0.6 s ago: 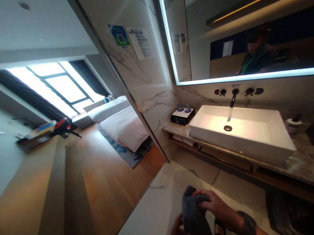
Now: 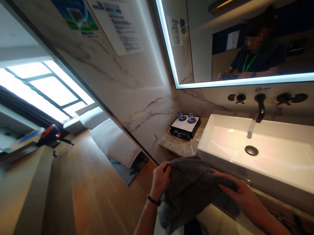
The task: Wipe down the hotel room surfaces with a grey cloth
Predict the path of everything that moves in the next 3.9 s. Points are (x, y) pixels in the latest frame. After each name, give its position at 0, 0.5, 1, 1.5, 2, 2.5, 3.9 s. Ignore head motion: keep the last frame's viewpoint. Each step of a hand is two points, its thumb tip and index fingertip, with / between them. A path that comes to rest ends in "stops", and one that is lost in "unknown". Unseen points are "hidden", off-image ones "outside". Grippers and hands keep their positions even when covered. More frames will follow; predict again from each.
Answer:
grey cloth: (189, 189) (189, 142) (165, 141) (186, 123) (174, 123) (167, 127) (189, 115)
black and white amenity tray with glasses: (185, 126) (185, 126) (185, 126) (185, 126) (186, 131) (180, 135) (180, 140)
left hand: (170, 166)/(174, 166) (190, 151)/(193, 143) (155, 147)/(160, 145) (185, 127)/(189, 124) (170, 122)/(172, 119) (163, 124)/(166, 123) (192, 120)/(193, 122)
right hand: (220, 186)/(213, 178) (187, 145)/(189, 145) (183, 137)/(183, 138) (188, 132)/(187, 134) (189, 127)/(192, 128) unknown

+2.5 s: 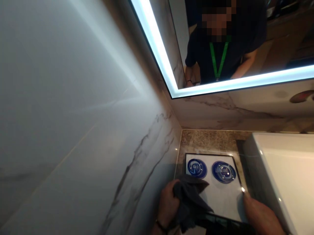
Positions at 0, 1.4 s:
grey cloth: (190, 201) (213, 143)
left hand: (176, 193)/(181, 181) (229, 156)/(229, 157)

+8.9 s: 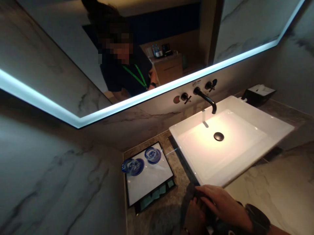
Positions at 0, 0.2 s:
right hand: (204, 197)/(196, 189) (244, 186)/(235, 181)

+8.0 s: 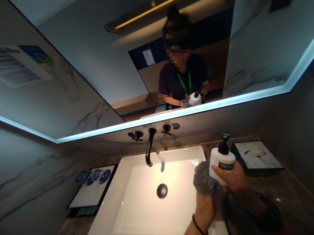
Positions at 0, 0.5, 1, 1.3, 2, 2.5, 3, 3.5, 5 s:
grey cloth: (209, 185) (212, 179) (211, 186) (208, 184) (200, 190) (200, 190) (199, 192) (231, 178) (289, 231)
white pump bottle: (221, 164) (223, 159) (220, 161) (221, 169) (219, 163) (220, 155) (216, 149) stops
left hand: (209, 182)/(210, 175) (222, 182)/(217, 167) (220, 173)/(215, 160) (211, 161)/(212, 159) (202, 166)/(198, 149) (209, 149)/(211, 136) (198, 201)/(203, 189) (215, 188)/(229, 173) outside/(278, 222)
right hand: (211, 167)/(216, 160) (217, 158)/(218, 153) (221, 158)/(218, 150) (222, 167)/(218, 156) (214, 173)/(212, 153) (219, 161)/(215, 146) (217, 153)/(212, 144) (243, 171)/(239, 161) outside

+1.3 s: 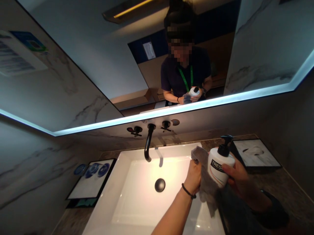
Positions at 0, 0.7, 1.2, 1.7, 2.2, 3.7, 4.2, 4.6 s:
grey cloth: (206, 180) (198, 185) (198, 185) (196, 187) (229, 174) (281, 225) (237, 177) (272, 166)
white pump bottle: (220, 166) (217, 160) (219, 152) (214, 146) stops
left hand: (209, 158)/(211, 156) (202, 162)/(197, 145) (208, 145)/(211, 133) (195, 196)/(200, 184) (212, 184)/(227, 169) outside/(271, 216) (239, 187)/(237, 179) (272, 187)/(273, 166)
right hand: (221, 164)/(217, 153) (212, 170)/(211, 149) (217, 157)/(214, 143) (215, 150)/(211, 141) (241, 167)/(236, 159) outside (309, 187)/(293, 174) (277, 164)/(267, 153)

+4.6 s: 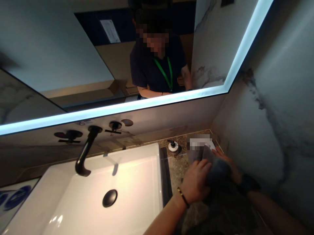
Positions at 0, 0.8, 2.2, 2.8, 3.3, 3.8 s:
grey cloth: (209, 166) (186, 156) (201, 154) (186, 186) hidden hidden
black and white tissue box: (201, 146) (202, 149) (223, 193) (207, 158) (201, 149) (202, 150)
left hand: (208, 186)/(211, 165) (181, 170)/(183, 152) (202, 166)/(203, 158) (195, 204)/(195, 201) unknown
right hand: (217, 160)/(212, 150) (214, 160)/(207, 149) (251, 213)/(232, 194) (225, 170)/(213, 157) (214, 159)/(207, 148) (217, 159)/(207, 148)

